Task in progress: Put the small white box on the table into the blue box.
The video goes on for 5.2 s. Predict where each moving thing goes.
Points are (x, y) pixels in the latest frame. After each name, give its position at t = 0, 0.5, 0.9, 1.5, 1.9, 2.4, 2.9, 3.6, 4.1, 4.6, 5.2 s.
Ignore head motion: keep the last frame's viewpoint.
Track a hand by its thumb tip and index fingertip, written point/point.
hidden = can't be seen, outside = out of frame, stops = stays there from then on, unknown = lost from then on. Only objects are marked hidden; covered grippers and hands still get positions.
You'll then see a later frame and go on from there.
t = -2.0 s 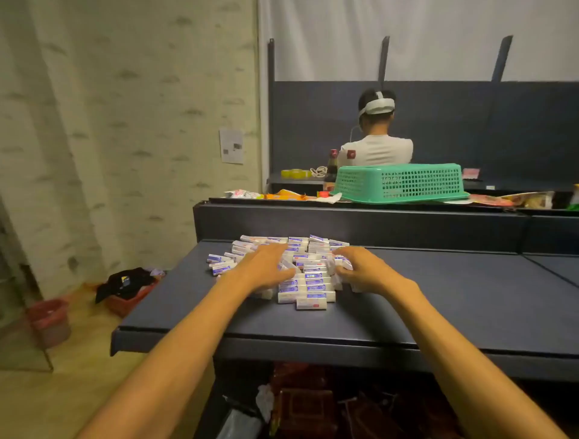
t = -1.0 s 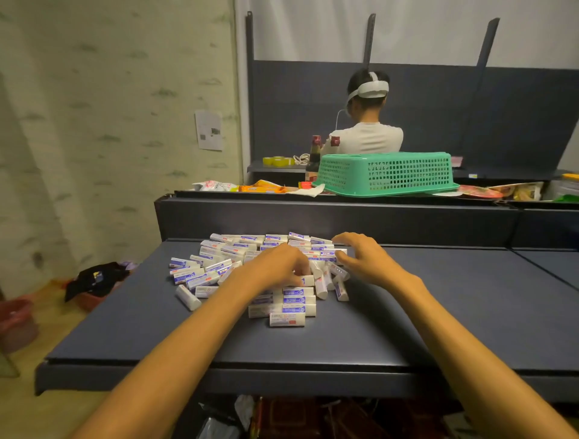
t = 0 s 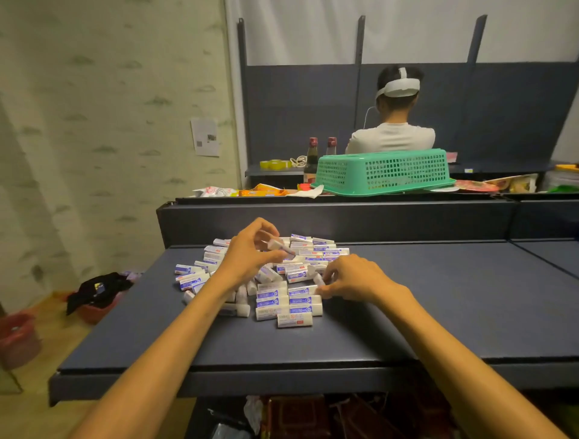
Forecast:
small white box with blue label: (280, 246) (277, 246) (280, 248) (280, 250) (284, 255) (283, 247) (367, 244) outside outside outside outside
small white box with blue label: (319, 281) (321, 279) (328, 259) (333, 248) (342, 246) (337, 245) (422, 253) outside outside outside outside
left hand: (288, 255)/(279, 236) (280, 251)/(283, 238) (283, 253)/(286, 240) (283, 259)/(285, 244) (285, 262)/(289, 248) (283, 256)/(287, 241) (360, 255)/(366, 241) outside outside outside outside
right hand: (316, 288)/(325, 285) (318, 284)/(324, 281) (326, 268)/(327, 255) (327, 260)/(330, 244) (338, 253)/(335, 231) (333, 246)/(331, 236) (418, 263)/(418, 250) outside outside outside outside

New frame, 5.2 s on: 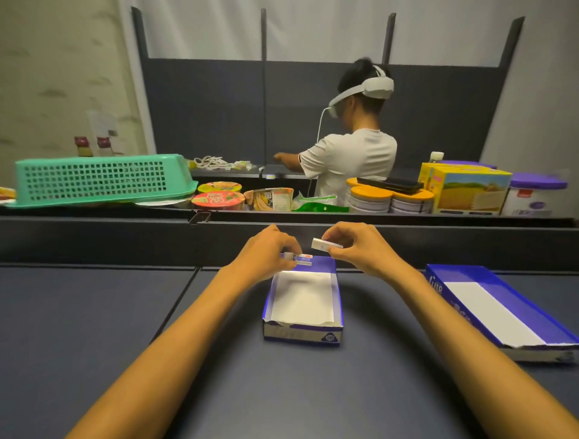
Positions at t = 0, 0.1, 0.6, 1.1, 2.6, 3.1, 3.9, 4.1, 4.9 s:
small white box with blue label: (299, 260) (303, 263) (296, 268) (296, 271) (286, 273) (286, 273) (286, 273) hidden hidden
small white box with blue label: (326, 245) (326, 246) (327, 251) (329, 256) (288, 278) (288, 283) (288, 283) hidden hidden
open blue cardboard box: (304, 300) (304, 300) (319, 300) (315, 301) (307, 276) stops
left hand: (299, 262)/(301, 252) (302, 263)/(304, 254) (294, 269)/(295, 261) (296, 272)/(294, 261) (267, 273)/(267, 246) (235, 280)/(230, 245) outside outside outside
right hand: (325, 249)/(323, 240) (325, 249)/(323, 239) (327, 254)/(323, 245) (327, 258)/(325, 249) (288, 270)/(289, 257) (288, 270)/(291, 239) outside outside outside

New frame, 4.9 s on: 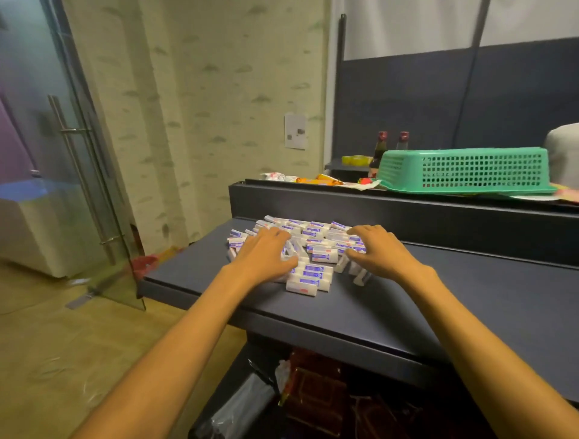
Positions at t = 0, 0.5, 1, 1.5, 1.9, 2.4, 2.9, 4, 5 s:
small white box with blue label: hidden hidden hidden (305, 223) (303, 222) (299, 224) (298, 221) (292, 220) (471, 283)
small white box with blue label: hidden hidden hidden hidden hidden hidden (351, 248) (327, 229) outside
left hand: (297, 256)/(290, 233) (325, 258)/(328, 248) (324, 253)/(334, 242) (311, 230)/(315, 217) (306, 224)/(312, 217) (295, 229)/(306, 215) (295, 228)/(304, 213) (289, 226)/(299, 212) (455, 294)/(482, 280)
right hand: (344, 250)/(347, 228) (355, 235)/(361, 222) (362, 243)/(369, 231) (346, 259)/(340, 249) (327, 257)/(332, 258) (324, 252)/(337, 253) (338, 256)/(348, 243) (324, 229)/(323, 226) (577, 350)/outside

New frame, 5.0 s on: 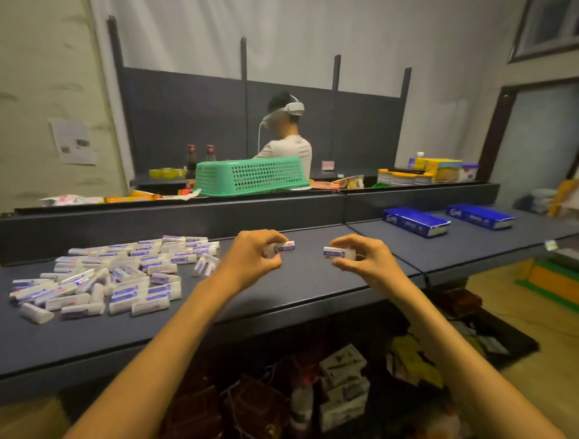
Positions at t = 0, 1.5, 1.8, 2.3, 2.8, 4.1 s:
small white box with blue label: (282, 246) (432, 206) (427, 205) (411, 207) (405, 219) (403, 220)
small white box with blue label: (339, 253) (470, 206) (460, 201) (431, 196) (426, 199) (425, 202)
left hand: (275, 257)/(287, 243) (431, 213)/(431, 202) (426, 211)/(422, 201) (410, 210)/(406, 205) (403, 221)/(398, 215) (400, 215)/(393, 209)
right hand: (332, 262)/(331, 246) (460, 212)/(458, 204) (447, 207)/(443, 202) (418, 203)/(413, 199) (414, 206)/(408, 202) (414, 209)/(408, 205)

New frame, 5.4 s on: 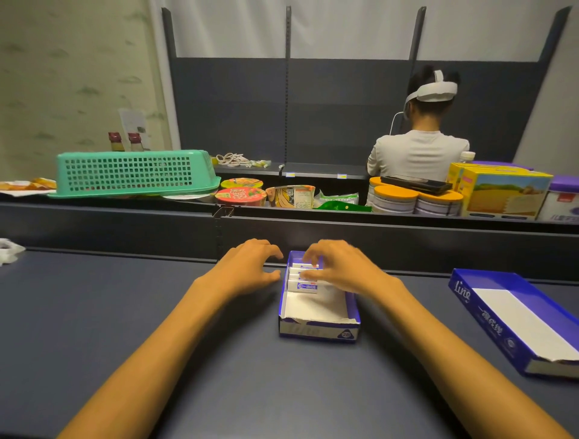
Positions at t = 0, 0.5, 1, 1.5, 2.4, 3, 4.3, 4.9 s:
small white box with blue label: (303, 287) (295, 297) (285, 309) hidden hidden hidden hidden hidden
left hand: (284, 269)/(284, 252) (200, 289)/(197, 259) outside outside outside outside outside outside
right hand: (301, 273)/(303, 259) (252, 288)/(251, 255) (50, 325)/(60, 279) outside outside outside outside outside

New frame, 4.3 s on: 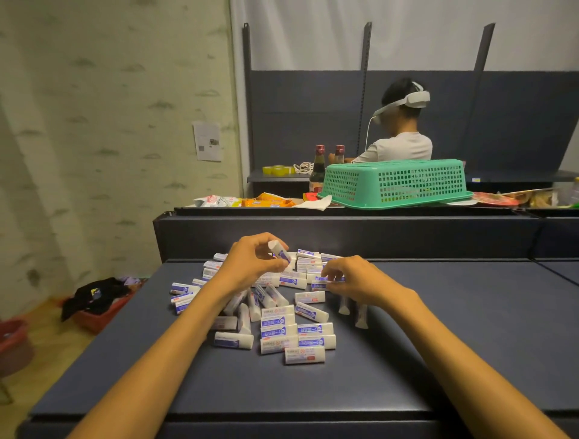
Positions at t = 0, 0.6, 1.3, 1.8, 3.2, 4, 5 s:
small white box with blue label: (279, 252) (275, 259) (274, 256) (268, 255) outside outside outside
small white box with blue label: (324, 283) (325, 284) (326, 255) (326, 257) outside outside outside
left hand: (287, 266)/(287, 249) (284, 264)/(285, 252) (282, 261)/(284, 248) (276, 260)/(279, 247) outside outside outside
right hand: (325, 285)/(321, 276) (325, 287)/(326, 280) (326, 258)/(328, 245) (323, 262)/(319, 247) outside outside outside

